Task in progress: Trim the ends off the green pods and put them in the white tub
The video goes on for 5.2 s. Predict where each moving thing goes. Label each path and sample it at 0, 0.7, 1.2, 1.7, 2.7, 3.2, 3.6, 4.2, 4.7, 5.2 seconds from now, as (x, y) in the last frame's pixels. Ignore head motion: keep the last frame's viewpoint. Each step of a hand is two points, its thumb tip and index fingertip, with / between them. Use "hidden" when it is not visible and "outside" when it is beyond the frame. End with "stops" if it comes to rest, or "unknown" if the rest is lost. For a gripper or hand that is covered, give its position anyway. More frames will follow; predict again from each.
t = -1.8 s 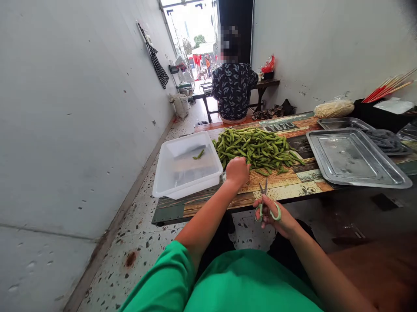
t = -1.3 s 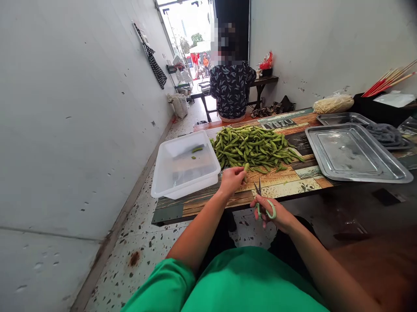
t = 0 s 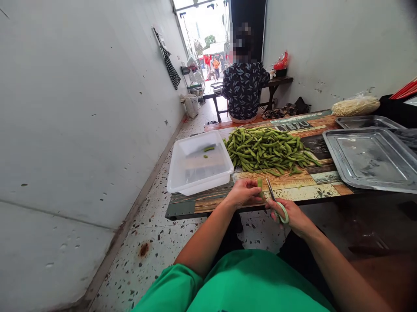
green pod: (259, 184) (259, 182) (257, 180) (189, 157) stops
green pod: hidden hidden hidden hidden (261, 182) (262, 185) (255, 186) (260, 187) (213, 150) (204, 158)
left hand: (264, 190)/(260, 188) (266, 183)/(260, 184) (265, 185)/(262, 184) (243, 162)/(248, 152) (261, 176)/(262, 181) (262, 177)/(263, 186) (262, 174)/(260, 185) (265, 183)/(259, 195) (221, 152)/(216, 143) (247, 162)/(248, 164)

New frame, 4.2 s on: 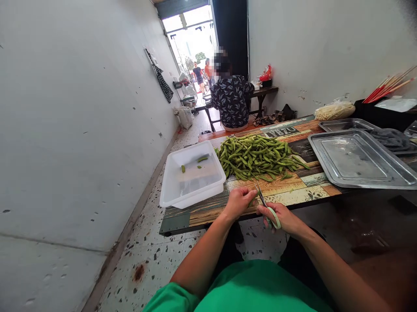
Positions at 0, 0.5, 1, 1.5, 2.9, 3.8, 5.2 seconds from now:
green pod: (254, 194) (206, 160) (198, 169) stops
green pod: hidden hidden hidden (250, 186) hidden (255, 193) (198, 174)
left hand: (257, 190)/(252, 202) (212, 163)/(207, 154) (239, 170)/(240, 172) (245, 180)/(242, 182) unknown
right hand: (256, 208)/(260, 217) (260, 202)/(258, 214) (262, 204)/(262, 215) (258, 205)/(256, 216) (262, 198)/(259, 212) (257, 208)/(266, 223) (267, 200)/(264, 212)

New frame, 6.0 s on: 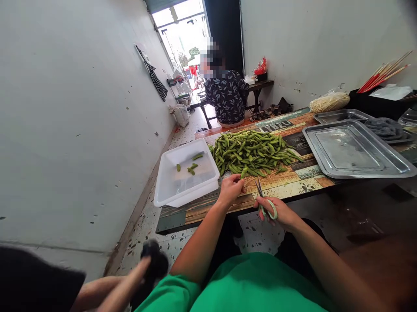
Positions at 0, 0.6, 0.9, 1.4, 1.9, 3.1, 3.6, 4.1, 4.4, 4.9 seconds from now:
green pod: (243, 174) (248, 185) (252, 186) (247, 184) (207, 165) (185, 165) stops
green pod: hidden hidden hidden hidden hidden (248, 181) (252, 187) (252, 188) (250, 184) (210, 163)
left hand: (245, 179)/(247, 178) (245, 192)/(249, 193) (251, 187)/(250, 193) (255, 183)/(247, 186) (213, 167)/(210, 160) (248, 183)/(250, 184) (252, 190)/(254, 189) (255, 184)/(247, 185) (255, 182)/(246, 184) (217, 166)/(214, 161)

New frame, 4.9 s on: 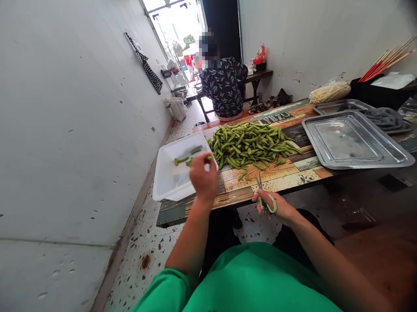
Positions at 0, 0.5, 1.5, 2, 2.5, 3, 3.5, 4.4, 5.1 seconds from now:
green pod: (208, 158) (192, 170) stops
green pod: hidden hidden (250, 182) (254, 175) (253, 177) (242, 177) hidden hidden hidden
left hand: (216, 160)/(213, 155) (245, 174)/(244, 176) (250, 185)/(253, 187) (259, 176)/(255, 174) (255, 175)/(248, 177) (242, 172)/(240, 173) (238, 167)/(242, 165) (248, 179)/(250, 176) (252, 185)/(250, 190)

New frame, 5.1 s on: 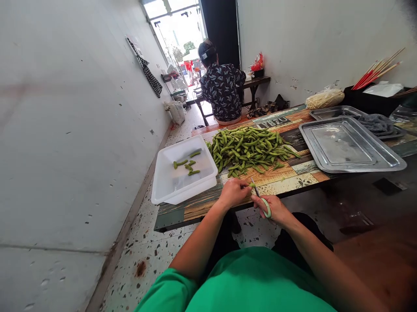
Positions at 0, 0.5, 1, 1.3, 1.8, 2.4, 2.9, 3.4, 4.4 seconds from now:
green pod: (251, 185) (240, 176) (239, 177) (225, 171) (202, 161) stops
green pod: hidden hidden hidden hidden hidden (240, 174) (250, 185) (247, 181) (231, 176)
left hand: (251, 188)/(249, 192) (245, 173)/(240, 179) (240, 175)/(238, 177) (205, 165)/(203, 151) (234, 175)/(236, 177) (239, 178)/(241, 176) (249, 185)/(251, 187) (249, 182)/(246, 181) (230, 172)/(228, 171)

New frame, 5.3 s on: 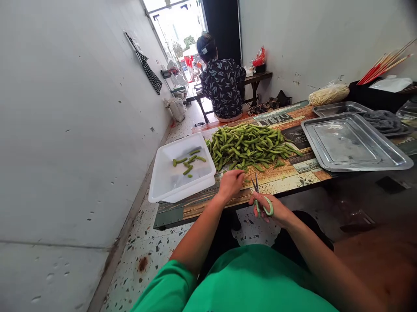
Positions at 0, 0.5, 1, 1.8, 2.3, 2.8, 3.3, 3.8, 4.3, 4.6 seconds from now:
green pod: (244, 175) (249, 183) (248, 178) (208, 178) (181, 177) stops
green pod: hidden hidden hidden hidden hidden (248, 183) (243, 177) (246, 186) (249, 185) (206, 156)
left hand: (242, 173)/(245, 174) (251, 183)/(251, 189) (252, 176)/(244, 177) (212, 161)/(212, 150) (231, 170)/(234, 169) (248, 183)/(248, 186) (250, 176)/(244, 177) (250, 179)/(250, 185) (253, 185)/(250, 196) (215, 161)/(209, 150)

